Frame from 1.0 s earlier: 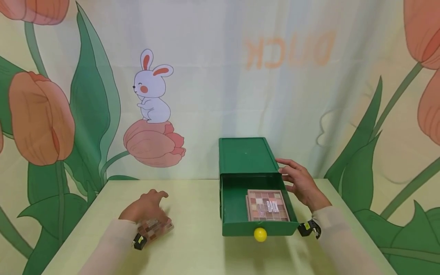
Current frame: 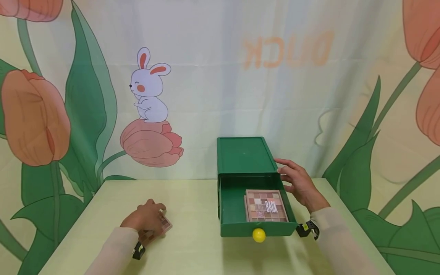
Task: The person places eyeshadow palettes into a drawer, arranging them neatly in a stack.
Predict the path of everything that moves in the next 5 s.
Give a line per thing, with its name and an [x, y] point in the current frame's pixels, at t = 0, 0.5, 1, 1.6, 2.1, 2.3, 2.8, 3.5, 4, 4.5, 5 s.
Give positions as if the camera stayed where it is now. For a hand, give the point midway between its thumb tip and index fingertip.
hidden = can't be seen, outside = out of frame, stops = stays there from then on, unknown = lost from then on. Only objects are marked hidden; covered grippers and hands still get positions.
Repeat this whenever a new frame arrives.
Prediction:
pink eyeshadow palette: [153, 227] [154, 226] [155, 226] [155, 218] [168, 200] [176, 195] [189, 184] [209, 179] [236, 182] [257, 194] [265, 205]
left hand: [170, 215] [168, 219] [167, 218] [168, 206] [181, 191] [189, 185] [201, 176] [220, 172] [245, 176] [266, 188] [273, 201]

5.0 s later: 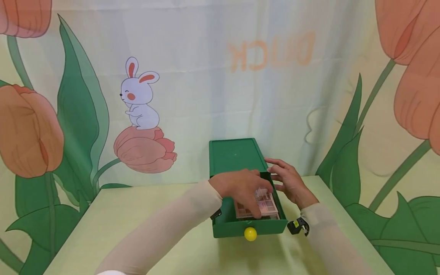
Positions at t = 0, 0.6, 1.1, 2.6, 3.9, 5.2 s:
left hand: [264, 200] [264, 204] [263, 205] [250, 185] [250, 225] [249, 220]

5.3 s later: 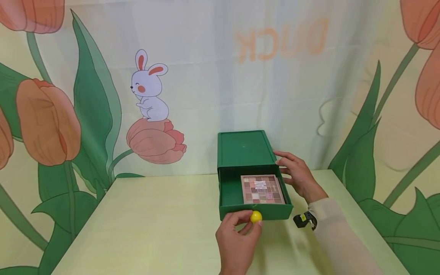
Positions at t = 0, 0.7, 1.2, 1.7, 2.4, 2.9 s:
pink eyeshadow palette: [262, 189] [258, 172] hidden hidden hidden hidden
green drawer with yellow knob: [254, 193] [250, 178] [248, 176] stops
left hand: [255, 210] [252, 187] [249, 176] stops

